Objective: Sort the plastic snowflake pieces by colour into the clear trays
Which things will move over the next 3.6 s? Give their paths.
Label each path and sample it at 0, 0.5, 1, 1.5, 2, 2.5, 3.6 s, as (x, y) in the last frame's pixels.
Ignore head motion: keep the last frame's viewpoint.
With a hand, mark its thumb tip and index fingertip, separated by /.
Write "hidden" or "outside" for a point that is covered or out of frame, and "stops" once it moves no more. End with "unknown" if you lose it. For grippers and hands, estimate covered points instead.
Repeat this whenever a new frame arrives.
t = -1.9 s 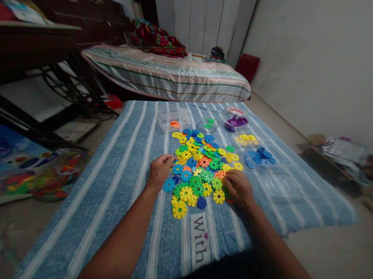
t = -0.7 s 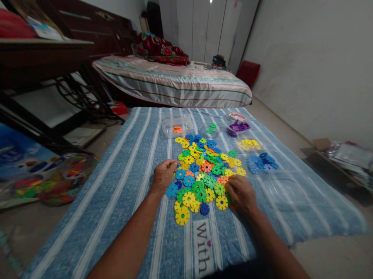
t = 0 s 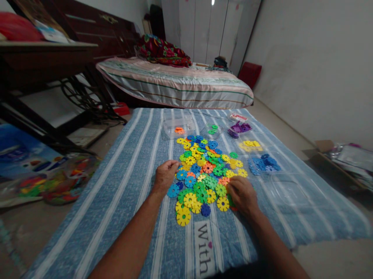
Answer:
green snowflake piece: (218, 171) (218, 171) (218, 171) (218, 171) (218, 171) (215, 164) (212, 126)
right hand: (229, 184)/(227, 187) (230, 185)/(227, 187) (229, 185)/(227, 187) (229, 184)/(227, 187) (228, 184)/(226, 186) (212, 167)/(214, 168) (215, 129)/(214, 134)

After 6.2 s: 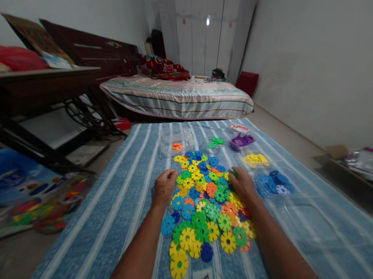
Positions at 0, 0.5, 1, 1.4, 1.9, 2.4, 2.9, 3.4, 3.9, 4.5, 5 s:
green snowflake piece: (186, 175) (186, 175) (178, 180) (177, 175) (216, 135) hidden hidden hidden hidden hidden hidden
green snowflake piece: hidden hidden hidden hidden hidden hidden (200, 179) (198, 177) (197, 178) (189, 170) (218, 140)
right hand: (230, 174)/(230, 169) (231, 176)/(229, 171) (231, 176)/(228, 176) stops

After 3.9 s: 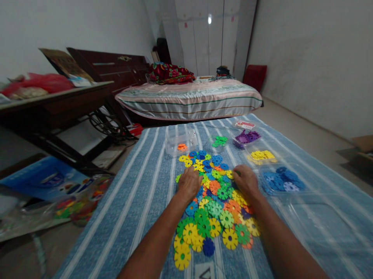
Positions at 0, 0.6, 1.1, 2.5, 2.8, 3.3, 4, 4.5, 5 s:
green snowflake piece: (200, 176) (192, 169) (219, 138) hidden hidden hidden hidden hidden hidden
green snowflake piece: (223, 193) (223, 193) (223, 193) (223, 191) (216, 183) (221, 139) hidden hidden hidden
green snowflake piece: (201, 217) (201, 217) (201, 217) (201, 217) (201, 217) (201, 217) hidden hidden (212, 204)
left hand: (201, 177)/(198, 177) (190, 165)/(191, 173) (206, 141)/(206, 145) (225, 195)/(222, 197) (216, 181)/(215, 190) (210, 139)/(211, 144) (206, 204)/(208, 203) (217, 219)/(219, 204) (212, 203)/(211, 211)

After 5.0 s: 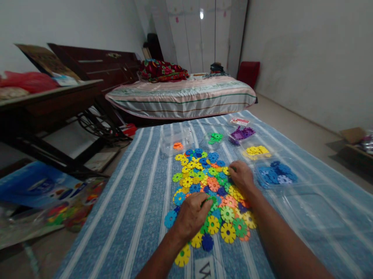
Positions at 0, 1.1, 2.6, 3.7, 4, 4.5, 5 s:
green snowflake piece: (209, 201) (216, 137) hidden hidden hidden hidden hidden
green snowflake piece: hidden (200, 214) (207, 200) (216, 137) hidden hidden hidden
left hand: (210, 200)/(209, 208) (201, 184)/(202, 184) (209, 199)/(209, 205) (203, 186)/(204, 188) (207, 214)/(207, 195) (209, 210)/(210, 199) (210, 211)/(213, 198)

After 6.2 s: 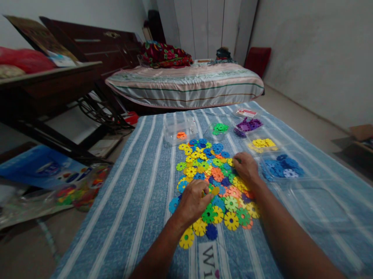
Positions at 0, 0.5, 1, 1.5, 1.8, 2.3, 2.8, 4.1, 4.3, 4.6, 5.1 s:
green snowflake piece: (205, 193) (203, 178) (221, 126) hidden hidden hidden hidden hidden hidden hidden hidden
green snowflake piece: hidden (203, 205) (203, 205) (203, 205) hidden hidden hidden (205, 191) stops
left hand: (210, 195)/(207, 199) (205, 177)/(200, 185) (215, 131)/(213, 132) (208, 179)/(208, 180) (211, 196)/(209, 184) (207, 195)/(208, 186) (200, 190)/(208, 186) (205, 194)/(206, 191) stops

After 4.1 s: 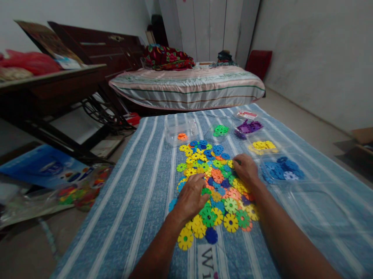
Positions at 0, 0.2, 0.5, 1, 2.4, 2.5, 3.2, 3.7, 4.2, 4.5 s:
green snowflake piece: (205, 192) (205, 192) (205, 192) (205, 192) (205, 193) (205, 192) (205, 193) (204, 190) (216, 148) (221, 128)
left hand: (205, 196)/(206, 192) (205, 195)/(205, 192) (205, 195)/(205, 193) (205, 194)/(206, 192) (205, 194)/(206, 193) (205, 195)/(206, 193) (205, 195)/(206, 193) (207, 190)/(205, 193) (208, 161)/(203, 163) (218, 134)/(215, 133)

